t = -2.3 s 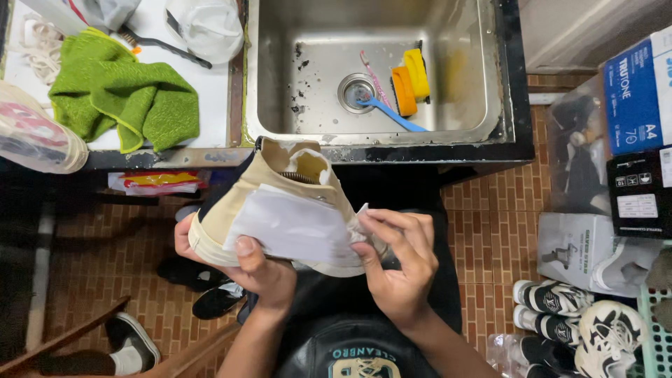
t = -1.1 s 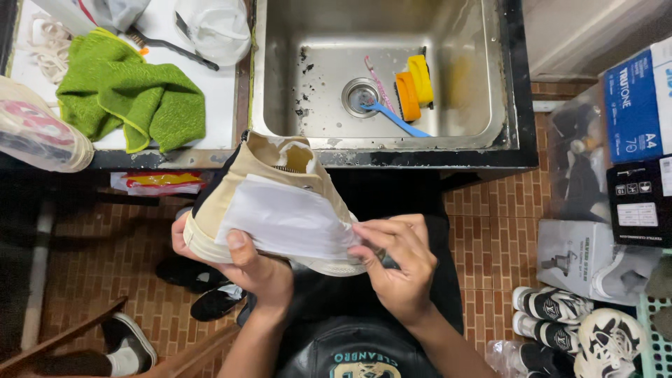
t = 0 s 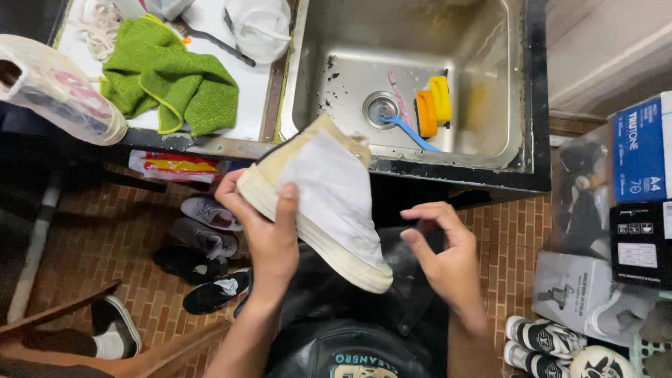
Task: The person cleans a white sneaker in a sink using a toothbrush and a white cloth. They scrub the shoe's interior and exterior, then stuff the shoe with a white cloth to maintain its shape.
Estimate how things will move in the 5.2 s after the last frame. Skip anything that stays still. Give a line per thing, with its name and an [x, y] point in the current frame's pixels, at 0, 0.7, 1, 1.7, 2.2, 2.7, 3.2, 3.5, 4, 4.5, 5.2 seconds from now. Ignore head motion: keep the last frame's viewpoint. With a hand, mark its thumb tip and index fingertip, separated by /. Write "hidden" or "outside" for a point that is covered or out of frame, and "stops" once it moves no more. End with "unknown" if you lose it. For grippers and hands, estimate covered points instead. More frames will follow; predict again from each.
cream high-top sneaker: [318, 200] [355, 232] [362, 237] [381, 64] [380, 53] [368, 86] [369, 36] [367, 37] [361, 18] [360, 19] [365, 32]
thin white cloth sheet: [332, 194] [376, 231] [383, 234] [391, 39] [384, 32] [378, 23] [372, 11] [366, 14] outside outside [362, 9]
white toothbrush: [268, 31] [268, 31] [268, 31] [268, 31] [261, 34] outside [397, 70] [396, 74] [422, 50] [403, 61] [423, 48]
left hand: [287, 194]/[248, 185] [344, 220]/[302, 183] [342, 206]/[312, 177] outside/[344, 24] [345, 23]/[327, 30] [340, 11]/[338, 19] outside outside outside outside outside
right hand: [404, 236]/[406, 224] [389, 183]/[396, 178] [398, 176]/[401, 170] [451, 65]/[451, 68] [276, 46]/[270, 27] outside [429, 65]/[424, 62] [432, 66]/[426, 68] [444, 55]/[440, 58] [433, 60]/[431, 60] [451, 44]/[446, 49]

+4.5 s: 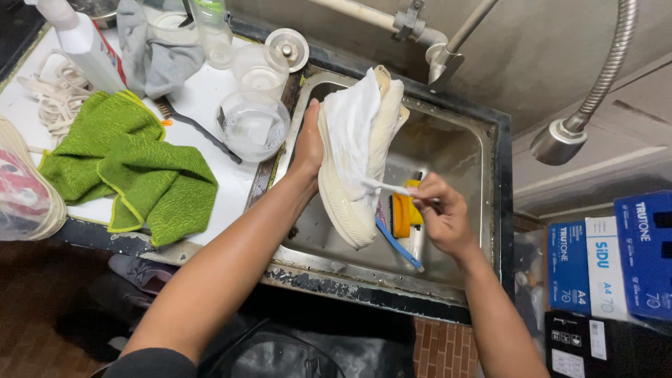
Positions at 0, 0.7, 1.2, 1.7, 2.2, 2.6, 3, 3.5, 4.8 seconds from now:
cream high-top sneaker: [357, 152] [359, 158] [350, 184] [334, 211] [352, 182] [348, 177] [350, 171] [349, 171] [350, 193]
thin white cloth sheet: [355, 131] [358, 137] [370, 172] [352, 212] [367, 171] [364, 164] [365, 158] [363, 156] [370, 185]
white toothbrush: [391, 188] [413, 186] [377, 144] [266, 116] [410, 157] [382, 171] [367, 190] [370, 186] [378, 98]
left hand: [330, 89]/[349, 104] [325, 100]/[340, 114] [356, 129]/[354, 143] [336, 162]/[347, 146] [345, 126]/[347, 127] [340, 121]/[339, 124] [337, 120]/[336, 124] [337, 122]/[336, 130] [352, 137]/[352, 141]
right hand: [421, 200]/[419, 201] [440, 196]/[436, 201] [414, 170]/[405, 161] [296, 135]/[291, 128] [430, 171]/[425, 167] [406, 184]/[401, 183] [400, 190]/[397, 191] [403, 190]/[398, 194] [401, 122]/[393, 114]

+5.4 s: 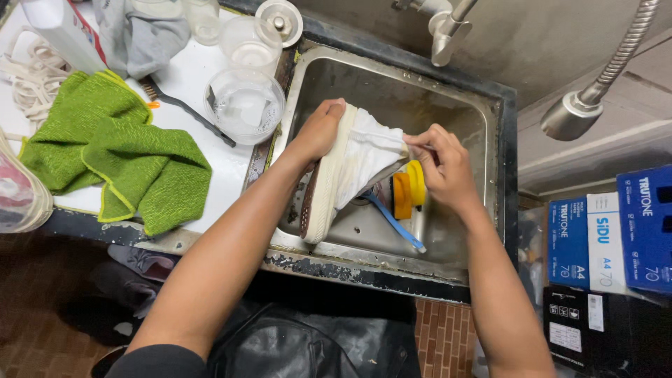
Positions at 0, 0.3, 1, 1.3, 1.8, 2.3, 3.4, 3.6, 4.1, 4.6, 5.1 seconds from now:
cream high-top sneaker: [350, 165] [349, 166] [348, 168] [350, 167] [348, 170] [351, 171] [328, 192] [329, 196] [348, 167] stops
thin white cloth sheet: [370, 154] [369, 155] [368, 158] [372, 158] [371, 161] [375, 163] [351, 190] [352, 195] [370, 157] stops
white toothbrush: [381, 136] [379, 137] [388, 128] [391, 122] [388, 134] [398, 123] [263, 92] [247, 101] [385, 97] [394, 122] [394, 126]
left hand: [343, 106]/[343, 106] [343, 107]/[343, 107] [347, 107]/[347, 107] [348, 107]/[351, 107] [353, 112]/[356, 110] [358, 114]/[360, 114] [358, 135]/[354, 124] [344, 138]/[343, 125] [347, 109]/[349, 111] [345, 107]/[348, 106] [353, 107]/[358, 106]
right hand: [415, 152]/[408, 150] [412, 152]/[407, 152] [418, 146]/[412, 145] [423, 142]/[417, 141] [420, 147]/[416, 146] [431, 139]/[426, 140] [307, 112]/[299, 108] [279, 108]/[280, 115] [416, 120]/[407, 109] [420, 137]/[416, 134] [425, 137]/[422, 137]

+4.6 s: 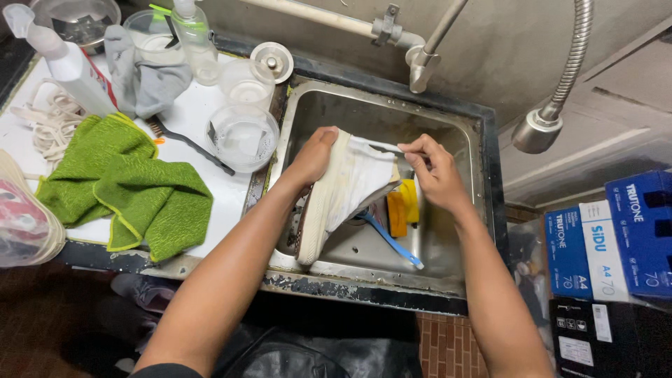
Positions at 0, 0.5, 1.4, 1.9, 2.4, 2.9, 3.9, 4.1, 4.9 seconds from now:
cream high-top sneaker: [344, 187] [345, 186] [348, 191] [347, 188] [344, 186] [343, 185] [346, 184] [347, 180] [353, 171]
thin white cloth sheet: [362, 178] [365, 177] [370, 179] [367, 176] [362, 176] [362, 176] [367, 172] [367, 169] [363, 153]
white toothbrush: [380, 145] [381, 149] [391, 141] [402, 135] [389, 135] [336, 133] [388, 176] [374, 192] [366, 211]
left hand: [335, 134]/[338, 132] [342, 133]/[347, 132] [348, 136]/[356, 134] [342, 135]/[350, 133] [339, 135]/[343, 133] [340, 130]/[342, 135] [333, 131]/[337, 131] [328, 129]/[332, 129] [321, 126]/[330, 133]
right hand: [406, 157]/[401, 155] [410, 157]/[407, 157] [417, 152]/[412, 151] [427, 149]/[423, 148] [412, 151]/[409, 152] [369, 151]/[366, 147] [410, 201]/[409, 201] [402, 215]/[401, 214] [395, 243]/[390, 245]

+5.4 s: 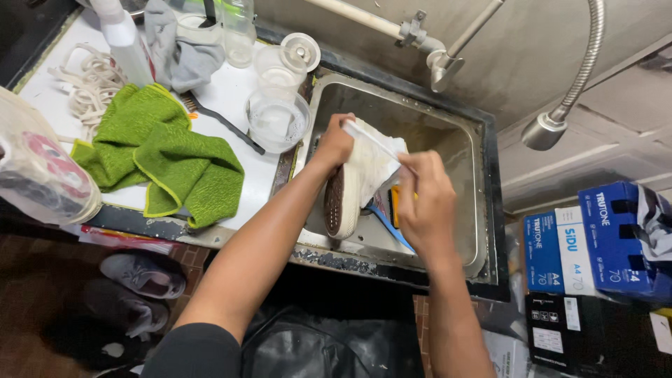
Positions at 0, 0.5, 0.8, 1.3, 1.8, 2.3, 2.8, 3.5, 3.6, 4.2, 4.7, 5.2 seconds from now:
cream high-top sneaker: [360, 173] [343, 206] [358, 177] [369, 168] [372, 159] [373, 163] [369, 167] [343, 204] [347, 200] [364, 164] [365, 162] [370, 156]
thin white cloth sheet: [378, 163] [377, 166] [376, 167] [383, 154] [385, 144] [385, 148] [383, 151] [394, 155] [393, 156] [376, 147] [376, 147] [384, 139]
white toothbrush: [375, 142] [301, 104] [384, 111] [426, 173] [407, 183] [418, 177] [410, 167] [294, 118] [293, 121] [424, 150] [413, 152] [434, 139]
left hand: [354, 120]/[350, 125] [351, 143]/[348, 127] [359, 125]/[352, 131] [351, 123]/[352, 134] [351, 119]/[353, 126] [347, 119]/[349, 125] [344, 118]/[343, 123] [352, 133]/[349, 132] [345, 131]/[341, 130] [338, 114]/[334, 117] [342, 113]/[336, 113] [351, 107]/[347, 116]
right hand: [402, 175]/[399, 171] [329, 131]/[321, 122] [408, 147]/[397, 133] [448, 215]/[436, 209] [426, 226]/[422, 219] [435, 214]/[428, 207] [431, 210]/[424, 200] [328, 135]/[323, 133] [323, 130]/[317, 132] [449, 170]/[442, 162] [446, 172]/[437, 167] [460, 169]/[450, 163]

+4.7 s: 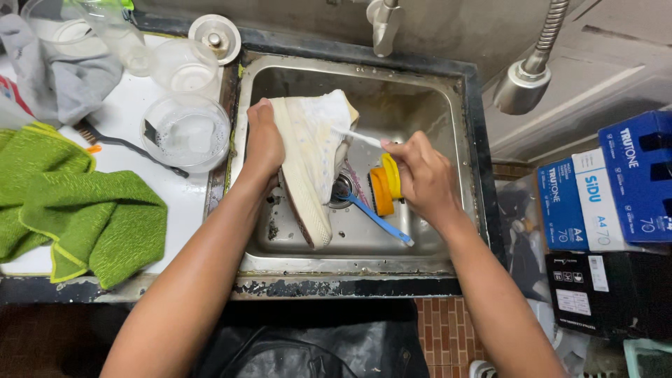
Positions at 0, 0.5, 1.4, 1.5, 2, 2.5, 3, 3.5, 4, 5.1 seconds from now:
cream high-top sneaker: [313, 158] [311, 153] [315, 155] [318, 162] [321, 172] [316, 165] [317, 155] [319, 160] [312, 200] [314, 162]
thin white cloth sheet: [322, 136] [323, 129] [324, 132] [329, 139] [335, 153] [329, 144] [329, 131] [327, 139] hidden [328, 140]
white toothbrush: [360, 138] [381, 118] [370, 142] [372, 148] [382, 156] [397, 141] [388, 111] [311, 118] [198, 116] [345, 126]
left hand: [266, 108]/[268, 105] [265, 102]/[276, 108] [274, 105]/[287, 114] [281, 107]/[292, 118] [299, 116]/[304, 124] [284, 110]/[295, 116] [268, 104]/[273, 102] [278, 112]/[283, 114] [286, 110]/[289, 115] [270, 101]/[275, 98]
right hand: [404, 155]/[393, 151] [419, 150]/[406, 144] [418, 157]/[400, 156] [421, 153]/[404, 155] [426, 151]/[413, 154] [446, 143]/[429, 146] [421, 142]/[411, 137] [343, 153]/[342, 149] [241, 130]/[238, 122] [379, 143]/[374, 143]

